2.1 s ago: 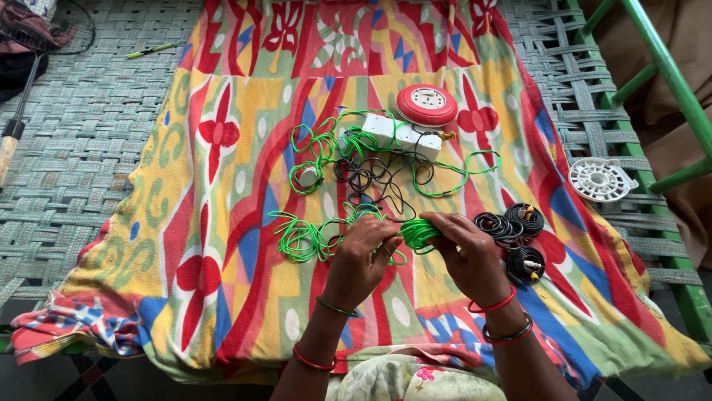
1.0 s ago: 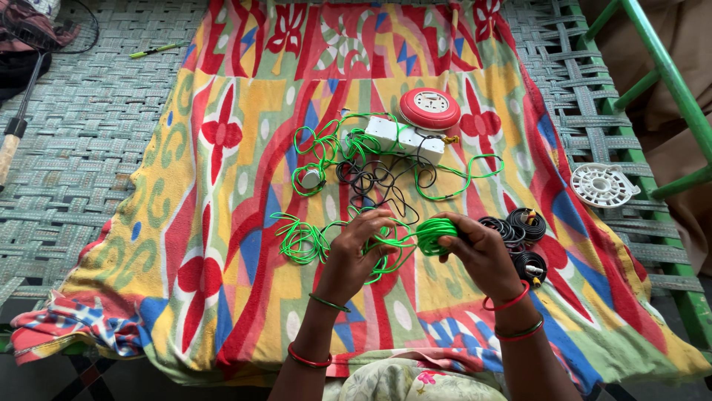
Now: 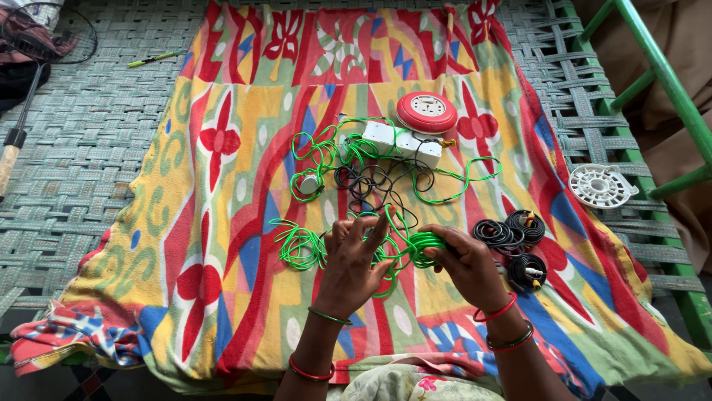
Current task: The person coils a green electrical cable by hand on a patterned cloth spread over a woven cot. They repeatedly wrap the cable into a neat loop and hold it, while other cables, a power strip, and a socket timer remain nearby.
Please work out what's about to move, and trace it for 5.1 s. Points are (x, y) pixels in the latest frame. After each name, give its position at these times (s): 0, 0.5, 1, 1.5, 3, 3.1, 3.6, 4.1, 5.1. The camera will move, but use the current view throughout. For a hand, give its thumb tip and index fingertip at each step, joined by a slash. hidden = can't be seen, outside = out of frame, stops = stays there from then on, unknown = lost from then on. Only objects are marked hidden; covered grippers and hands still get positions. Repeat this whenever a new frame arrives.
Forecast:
green electrical cable coil: (424, 248) (413, 259) (421, 253) (408, 250) (430, 237) (424, 234) (417, 242) (440, 231) (493, 214)
left hand: (385, 263)/(388, 212) (376, 256)/(375, 202) (420, 271)/(413, 229) (411, 262)/(409, 222) (412, 256)/(404, 222) (427, 270)/(408, 218) (411, 251)/(408, 226) (402, 248)/(396, 225) (301, 212)/(308, 226)
right hand: (428, 251)/(422, 232) (421, 264)/(414, 241) (426, 261)/(421, 237) (428, 257)/(414, 236) (441, 241)/(433, 217) (434, 240)/(429, 216) (419, 263)/(417, 227) (450, 234)/(443, 213) (516, 214)/(501, 209)

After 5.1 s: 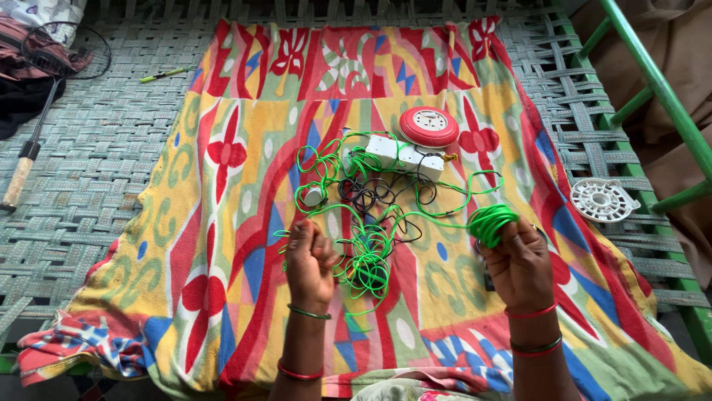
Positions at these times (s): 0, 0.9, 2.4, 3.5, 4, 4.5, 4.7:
green electrical cable coil: (491, 225) (424, 242) (414, 248) (415, 247) (404, 242) (417, 249) (419, 242)
left hand: (303, 222)/(310, 235) (415, 257)/(409, 224) (395, 258)/(383, 219) (405, 272)/(394, 233) (398, 253)/(391, 232) (413, 275)/(393, 234) (429, 274)/(404, 232)
right hand: (514, 225)/(499, 220) (435, 246)/(428, 224) (420, 256)/(413, 234) (427, 254)/(421, 233) (415, 261)/(414, 228) (429, 251)/(423, 230) (431, 248)/(428, 228)

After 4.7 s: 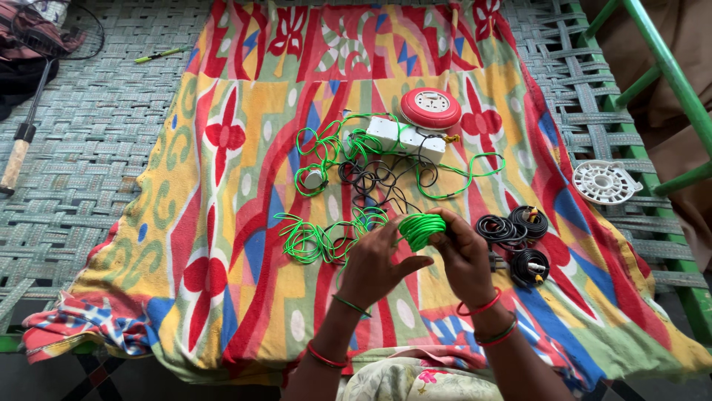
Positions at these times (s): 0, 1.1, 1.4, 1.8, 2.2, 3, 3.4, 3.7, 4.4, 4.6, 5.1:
green electrical cable coil: (421, 229) (410, 226) (398, 230) (418, 229) (405, 225) (414, 221) (461, 199) (426, 211) (406, 218) (398, 218) (415, 222)
left hand: (431, 261)/(406, 219) (419, 241)/(404, 216) (394, 242)/(390, 223) (414, 253)/(401, 213) (403, 237)/(396, 214) (411, 248)/(392, 213) (376, 229)/(377, 224) (362, 217)/(364, 214) (400, 231)/(391, 203) (391, 228)/(387, 199) (412, 252)/(389, 201)
right hand: (433, 235)/(430, 215) (426, 232)/(418, 215) (416, 247)/(414, 209) (426, 237)/(420, 215) (408, 234)/(400, 216) (431, 224)/(425, 204) (476, 202)/(468, 192) (438, 214)/(434, 196) (414, 228)/(404, 220) (410, 240)/(419, 197) (426, 225)/(422, 203)

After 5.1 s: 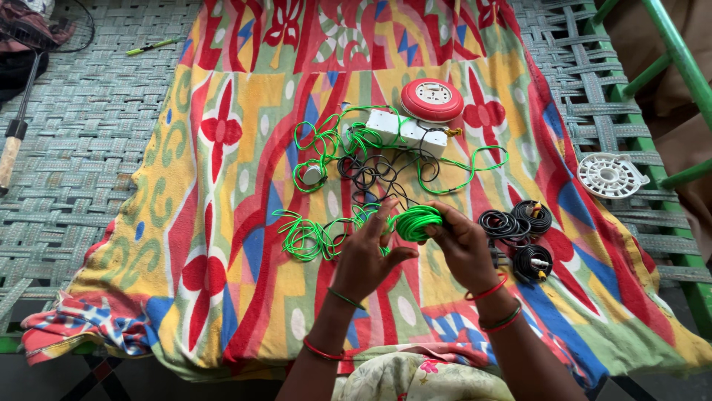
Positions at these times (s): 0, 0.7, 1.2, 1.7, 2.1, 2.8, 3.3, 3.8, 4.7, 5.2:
green electrical cable coil: (418, 224) (402, 232) (408, 230) (406, 232) (414, 234) (404, 239) (401, 227) (404, 238) (393, 238) (404, 227)
left hand: (415, 255)/(392, 203) (404, 241)/(394, 218) (416, 251)/(401, 218) (400, 241)/(395, 219) (411, 252)/(392, 216) (405, 259)/(392, 222) (401, 241)/(390, 219) (399, 259)/(382, 212) (394, 248)/(384, 214) (406, 245)/(390, 219)
right hand: (429, 227)/(425, 204) (410, 239)/(399, 214) (424, 235)/(416, 217) (418, 243)/(410, 210) (419, 244)/(415, 224) (417, 245)/(407, 222) (411, 234)/(399, 215) (417, 247)/(402, 223) (404, 247)/(393, 222) (416, 233)/(402, 224)

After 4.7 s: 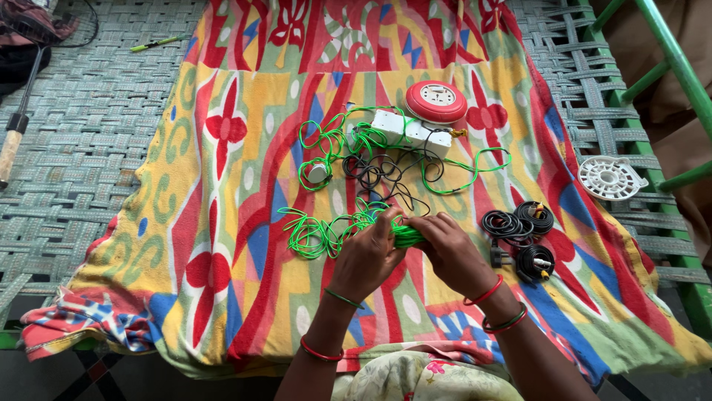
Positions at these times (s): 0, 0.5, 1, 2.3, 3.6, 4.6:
green electrical cable coil: (406, 235) (417, 224) (418, 233) (414, 236) (420, 235) (410, 228)
left hand: (407, 245)/(397, 211) (419, 242)/(403, 216) (416, 253)/(394, 213) (414, 245)/(406, 223) (419, 254)/(403, 215) (409, 240)/(400, 226)
right hand: (417, 244)/(406, 219) (429, 230)/(415, 221) (432, 236)/(420, 217) (424, 246)/(413, 216) (430, 239)/(426, 216) (427, 244)/(429, 207)

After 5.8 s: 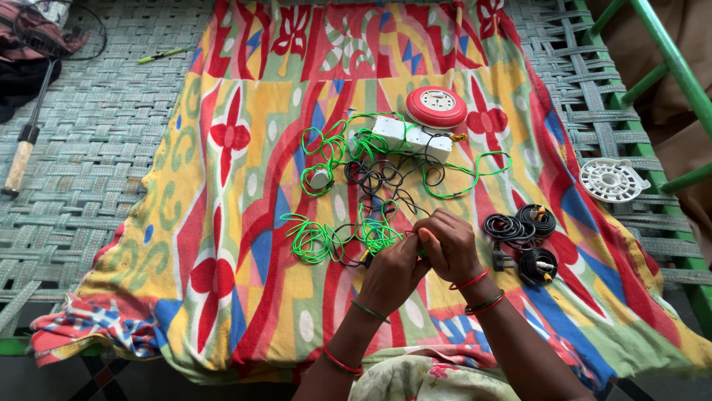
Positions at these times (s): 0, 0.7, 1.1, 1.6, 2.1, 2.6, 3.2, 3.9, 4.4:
green electrical cable coil: (421, 247) (447, 236) (434, 230) (429, 236) (456, 221) (468, 220) (481, 218) (469, 217) (427, 230)
left hand: (430, 257)/(423, 241) (447, 262)/(433, 226) (435, 248)/(421, 227) (433, 258)/(421, 222) (390, 236)/(390, 216) (377, 221)/(388, 215) (377, 228)/(385, 226) (407, 238)/(411, 205) (442, 253)/(420, 201)
right hand: (419, 229)/(420, 230) (474, 192)/(455, 222) (459, 192)/(436, 211) (447, 204)/(434, 224) (487, 184)/(461, 206) (508, 183)/(475, 206) (527, 176)/(496, 201) (513, 179)/(476, 203) (450, 194)/(430, 214)

